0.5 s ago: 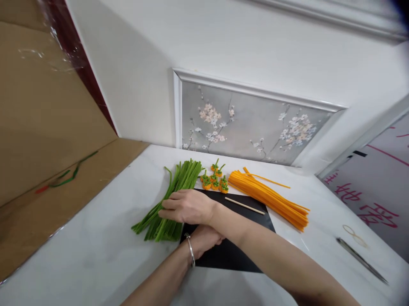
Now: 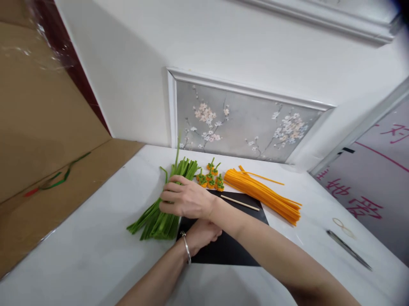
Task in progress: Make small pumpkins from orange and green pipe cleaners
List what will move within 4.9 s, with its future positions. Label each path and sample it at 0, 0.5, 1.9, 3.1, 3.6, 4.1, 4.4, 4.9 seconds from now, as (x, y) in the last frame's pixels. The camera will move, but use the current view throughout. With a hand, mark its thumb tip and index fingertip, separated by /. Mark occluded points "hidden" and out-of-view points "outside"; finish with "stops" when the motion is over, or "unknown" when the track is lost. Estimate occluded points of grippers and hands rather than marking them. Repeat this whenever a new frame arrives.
coiled orange pipe cleaner: hidden hidden (233, 224) (232, 213) (235, 217) (236, 218) (235, 218) (241, 217)
single green pipe cleaner: (175, 170) (248, 206) (283, 234) (279, 231) (277, 229) (260, 224) (262, 222) (263, 221)
right hand: (164, 204)/(168, 207) (225, 208)/(218, 198) (253, 224)/(247, 225) (258, 221)/(250, 217) (260, 221)/(251, 217) (258, 224)/(251, 209) (262, 221)/(254, 220) (264, 220)/(253, 215)

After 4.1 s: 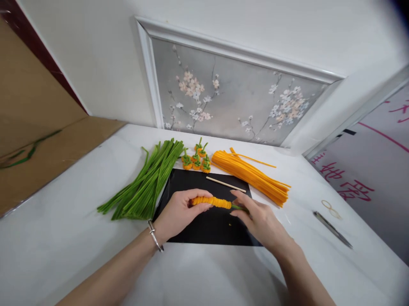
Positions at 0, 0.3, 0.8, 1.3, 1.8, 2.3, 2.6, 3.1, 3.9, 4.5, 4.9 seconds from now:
coiled orange pipe cleaner: (212, 201) (211, 202) (217, 201) (220, 202) (221, 200) (218, 201) (218, 203) (217, 202) (217, 204) stops
left hand: (211, 204)/(213, 198) (209, 204)/(213, 198) (213, 206)/(214, 197) (212, 208)/(214, 199) (208, 202)/(212, 198) (209, 204)/(213, 199) (212, 206)/(216, 199) (211, 203)/(213, 197) (209, 207)/(211, 205) (206, 208)/(214, 207) (209, 207)/(217, 203)
right hand: (237, 208)/(230, 193) (241, 205)/(234, 203) (243, 204)/(232, 199) (249, 206)/(232, 197) (244, 204)/(239, 204) (245, 205)/(234, 200) (241, 204)/(234, 205) (239, 206)/(234, 204) (239, 202)/(234, 197) (235, 209)/(228, 203) (232, 207)/(226, 198)

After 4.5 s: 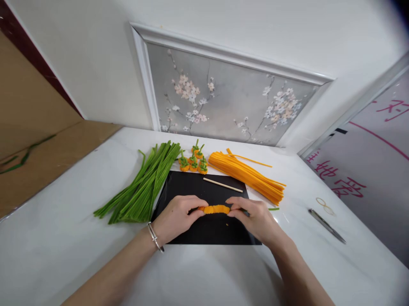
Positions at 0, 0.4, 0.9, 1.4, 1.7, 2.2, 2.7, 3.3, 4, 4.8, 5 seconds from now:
coiled orange pipe cleaner: (215, 209) (215, 207) (207, 194) (210, 194) (213, 206) (209, 196) (203, 192) (202, 191) (209, 196) (203, 195) (204, 196)
single green pipe cleaner: (233, 209) (231, 206) (225, 206) (230, 203) (230, 200) (228, 195) (221, 192) (221, 192) (225, 190) (220, 190) (222, 190)
left hand: (204, 209)/(212, 208) (206, 209)/(215, 204) (202, 193)/(206, 191) (207, 201)/(212, 191) (214, 215)/(220, 207) (210, 205)/(211, 196) (207, 198)/(204, 186) (209, 197)/(202, 187) (216, 204)/(210, 192) (210, 204)/(206, 186) (212, 206)/(208, 188)
right hand: (233, 209)/(226, 204) (229, 208)/(224, 199) (232, 215)/(217, 217) (230, 222)/(220, 213) (240, 214)/(227, 208) (232, 221)/(223, 226) (225, 218)/(224, 225) (228, 221)/(228, 230) (222, 216)/(216, 219) (225, 216)/(220, 215) (224, 217)/(221, 218)

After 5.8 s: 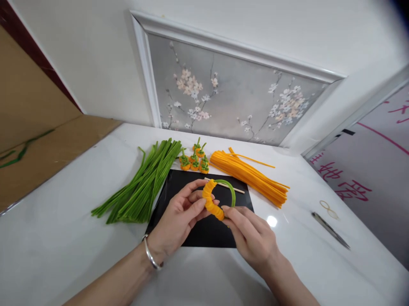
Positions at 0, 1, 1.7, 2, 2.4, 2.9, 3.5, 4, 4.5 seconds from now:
coiled orange pipe cleaner: (209, 201) (211, 206) (213, 210) (214, 211) (212, 204) (213, 201) (215, 200) (225, 228) (222, 241)
single green pipe cleaner: (230, 187) (225, 192) (227, 195) (226, 195) (231, 193) (235, 197) (217, 226) (223, 256) (229, 215)
left hand: (207, 198)/(207, 183) (211, 210)/(211, 199) (215, 216)/(216, 209) (217, 219)/(218, 209) (214, 212)/(217, 197) (215, 209)/(211, 196) (214, 204)/(214, 201) (227, 218)/(226, 227) (230, 225)/(227, 244)
right hand: (231, 221)/(221, 211) (236, 222)/(226, 211) (242, 220)/(223, 214) (240, 220)/(223, 214) (230, 222)/(221, 217) (233, 222)/(224, 226) (230, 220)/(226, 216) (223, 213)/(224, 220) (247, 195)/(246, 200)

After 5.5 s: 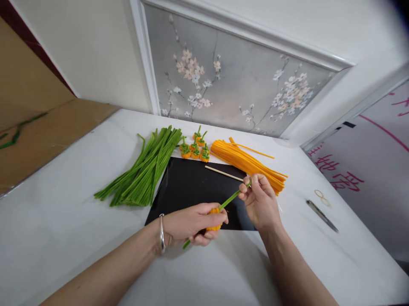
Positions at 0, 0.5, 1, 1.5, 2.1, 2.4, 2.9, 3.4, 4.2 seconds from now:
coiled orange pipe cleaner: (215, 218) (211, 204) (211, 214) (211, 207) (216, 201) (218, 197) (218, 195) (219, 193) (223, 188)
single green pipe cleaner: (228, 201) (233, 209) (195, 229) (217, 200) (225, 197) (206, 200) (226, 195) (207, 195) (234, 189)
left hand: (230, 214)/(225, 222) (223, 204)/(219, 212) (221, 199)/(219, 214) (219, 196)/(221, 206) (217, 195)/(219, 204) (219, 204)/(222, 186) (214, 198)/(220, 186) (219, 198)/(215, 188) (217, 187)/(216, 200)
right hand: (254, 175)/(254, 185) (237, 188)/(236, 181) (223, 202)/(216, 207) (225, 202)/(216, 200) (226, 199)/(218, 193) (229, 192)/(222, 192) (227, 196)/(222, 194) (229, 194)/(224, 193) (232, 190)/(225, 184)

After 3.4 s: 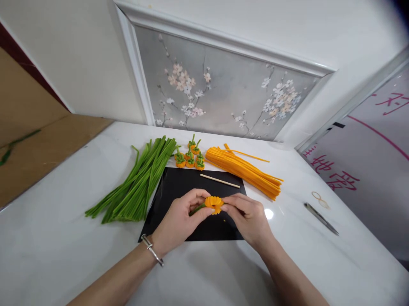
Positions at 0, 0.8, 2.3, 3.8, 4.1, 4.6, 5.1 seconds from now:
coiled orange pipe cleaner: (214, 204) (218, 199) (206, 218) (200, 207) (200, 223) (207, 215) (207, 208)
single green pipe cleaner: (202, 207) (229, 199) hidden (210, 215) (210, 214) (217, 212) (212, 221)
left hand: (214, 210)/(211, 199) (212, 198)/(212, 211) (216, 225)/(222, 207) (213, 207)/(214, 206) (214, 210)/(212, 215) (216, 205)/(214, 207) (211, 210)/(223, 204)
right hand: (225, 204)/(219, 203) (227, 201)/(221, 194) (220, 211)/(215, 217) (216, 215)/(214, 219) (219, 215)/(216, 220) (222, 213)/(215, 202) (224, 212)/(214, 213)

